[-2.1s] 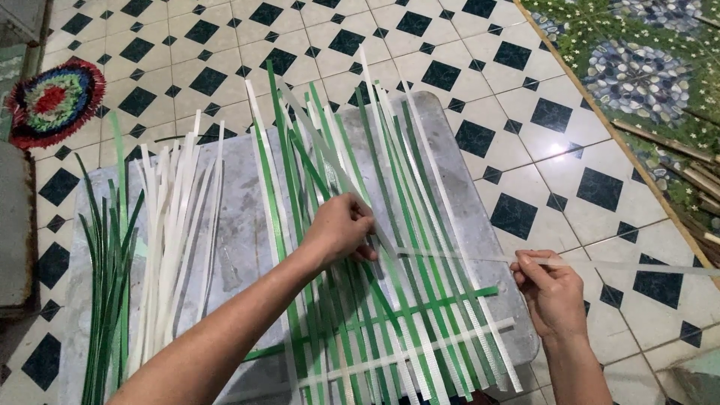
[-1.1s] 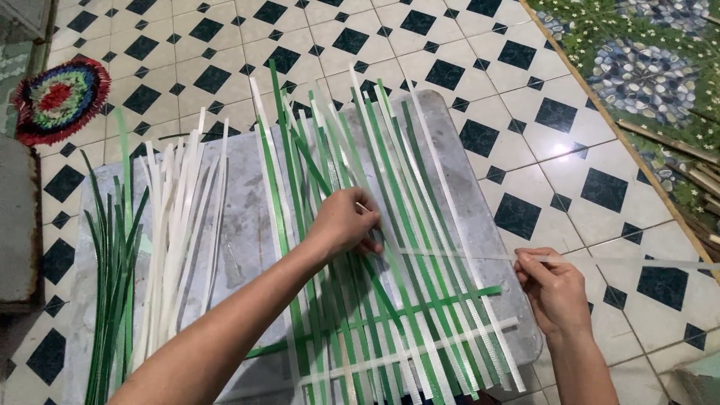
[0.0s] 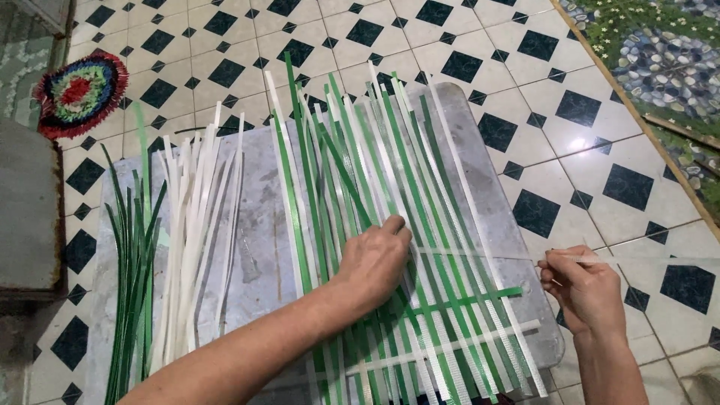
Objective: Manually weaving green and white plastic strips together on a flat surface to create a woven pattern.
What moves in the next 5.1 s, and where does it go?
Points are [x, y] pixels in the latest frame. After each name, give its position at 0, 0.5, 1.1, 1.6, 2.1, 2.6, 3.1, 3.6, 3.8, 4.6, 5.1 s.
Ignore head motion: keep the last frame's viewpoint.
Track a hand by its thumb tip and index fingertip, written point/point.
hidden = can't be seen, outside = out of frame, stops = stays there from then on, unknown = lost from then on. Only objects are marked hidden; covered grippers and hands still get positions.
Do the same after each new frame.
dark green plastic strip: [378, 245] [378, 245] [378, 245] [378, 245] [374, 238] [368, 239] [367, 238] [368, 237] [369, 239] [362, 243] [370, 237]
left hand: [396, 250]/[396, 247] [408, 259]/[409, 241] [401, 249]/[402, 250] [401, 251]/[404, 247] [387, 236]/[382, 243] [394, 243]/[403, 236] [401, 244]/[406, 233] [395, 244]/[402, 237] [401, 241]/[405, 238] [389, 246]/[390, 244] [384, 243]/[386, 235]
right hand: [549, 254]/[552, 258] [541, 260]/[546, 259] [548, 262]/[552, 260] [550, 257]/[550, 254] [545, 252]/[546, 252] [539, 249]/[539, 247] [545, 258]/[542, 257] [547, 255]/[546, 257] [544, 257]/[543, 257] [548, 244]/[545, 244] [549, 247]/[546, 248]

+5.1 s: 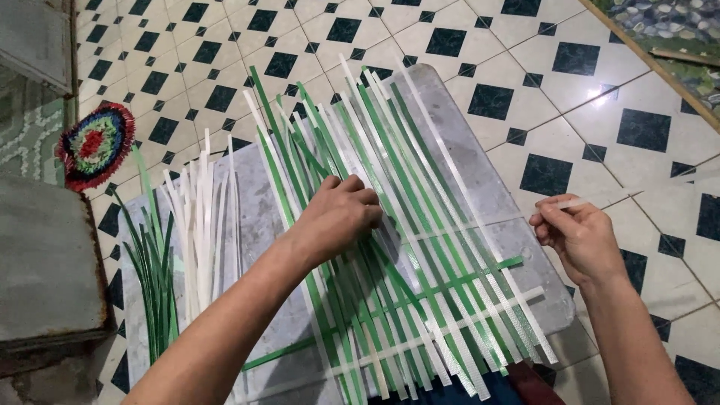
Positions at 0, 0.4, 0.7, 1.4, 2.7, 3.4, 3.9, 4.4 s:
long translucent white plastic strip: [562, 206] [563, 208] [561, 212] [557, 218] [560, 220] [560, 219] [562, 227] [563, 234]
left hand: [373, 232]/[374, 224] [371, 231]/[377, 221] [371, 230]/[387, 220] [374, 235]/[371, 231] [386, 233]/[383, 233] [383, 244]/[385, 237] [378, 245]/[385, 237] [387, 241]/[383, 233]
right hand: [541, 207]/[539, 209] [542, 210]/[540, 210] [544, 213]/[542, 213] [546, 217]/[543, 219] [543, 221]/[544, 221] [541, 220]/[537, 220] [540, 228]/[544, 230] [543, 231]/[547, 235]

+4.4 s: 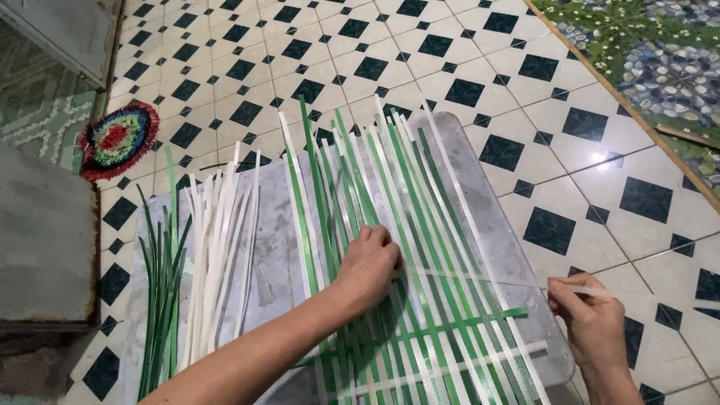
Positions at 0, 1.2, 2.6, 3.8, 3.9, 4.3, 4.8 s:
long translucent white plastic strip: [569, 288] [581, 303] [585, 312] [563, 289] stops
left hand: [398, 272]/[395, 264] [403, 279]/[400, 269] [405, 279]/[405, 272] [369, 274]/[396, 246] [383, 274]/[394, 246] [398, 287]/[393, 256] [398, 288]/[398, 252]
right hand: [550, 283]/[553, 287] [560, 297]/[557, 293] [561, 304]/[563, 304] [557, 287]/[562, 286] stops

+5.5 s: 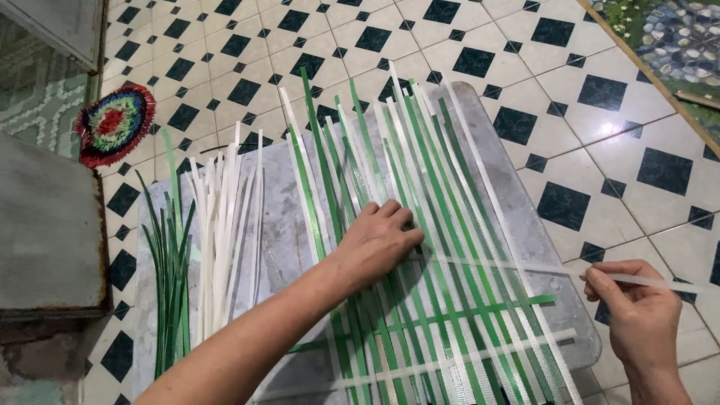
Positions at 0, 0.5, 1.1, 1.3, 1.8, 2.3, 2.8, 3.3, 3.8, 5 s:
long translucent white plastic strip: [591, 273] [593, 275] [591, 279] [590, 278] [589, 261] [576, 260] [572, 257] [577, 260] [572, 248] [562, 248]
left hand: [408, 248]/[415, 238] [415, 252]/[421, 241] [404, 252]/[414, 241] [401, 250]/[417, 240] [399, 241]/[416, 230] [381, 248]/[402, 242] [386, 240]/[398, 234] [387, 243]/[402, 236] [387, 249]/[406, 243] [378, 246]/[379, 241]
right hand: [592, 270]/[594, 272] [591, 272]/[594, 274] [588, 274]/[590, 278] [588, 274]/[590, 278] [577, 259]/[580, 260] [574, 257]/[576, 261] [571, 256]/[574, 258] [576, 257]/[580, 259] [565, 247]/[567, 248] [579, 243]/[572, 244]

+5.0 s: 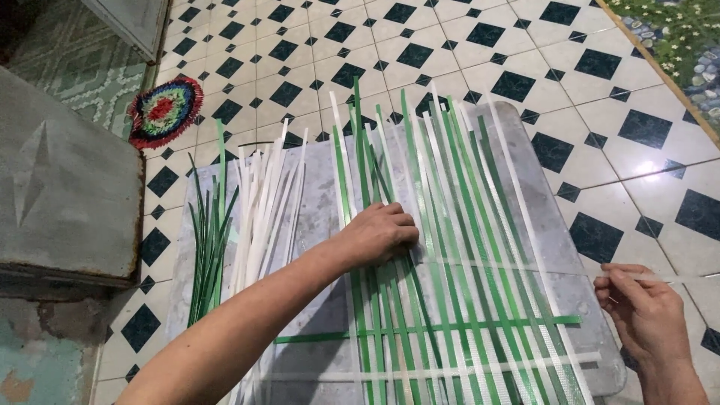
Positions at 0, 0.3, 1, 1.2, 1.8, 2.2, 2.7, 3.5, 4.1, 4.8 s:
long translucent white plastic strip: [594, 275] [594, 274] [596, 274] [596, 273] [600, 273] [592, 267] [584, 258] [589, 264] [587, 268] [577, 266]
left hand: [409, 249]/[410, 243] [410, 249]/[414, 244] [420, 250]/[418, 246] [417, 247]/[416, 241] [412, 251]/[422, 242] [413, 251]/[417, 244] [412, 247]/[412, 237] [408, 250]/[409, 245] [399, 255]/[397, 257] [400, 239]/[402, 228]
right hand: [612, 271]/[605, 272] [611, 270]/[603, 270] [610, 271]/[603, 270] [610, 270]/[603, 271] [614, 271]/[603, 272] [601, 267]/[595, 264] [595, 255]/[587, 253] [596, 263]/[600, 264] stops

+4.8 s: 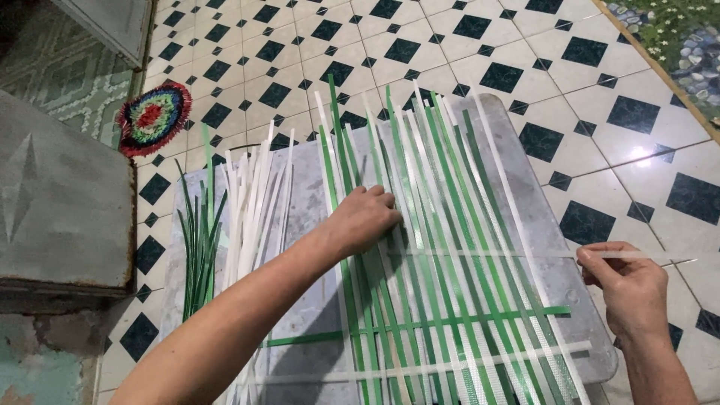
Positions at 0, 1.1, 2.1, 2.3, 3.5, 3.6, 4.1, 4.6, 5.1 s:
left hand: [389, 235]/[390, 225] [392, 248]/[392, 236] [391, 245]/[394, 236] [391, 246]/[396, 234] [371, 247]/[373, 248] [369, 249]/[375, 247] [371, 248]/[374, 251] [372, 251]/[377, 246] [369, 237]/[373, 231]
right hand: [581, 252]/[584, 255] [579, 249]/[583, 254] [579, 241]/[573, 248] [570, 236]/[565, 244] [587, 254]/[583, 256] stops

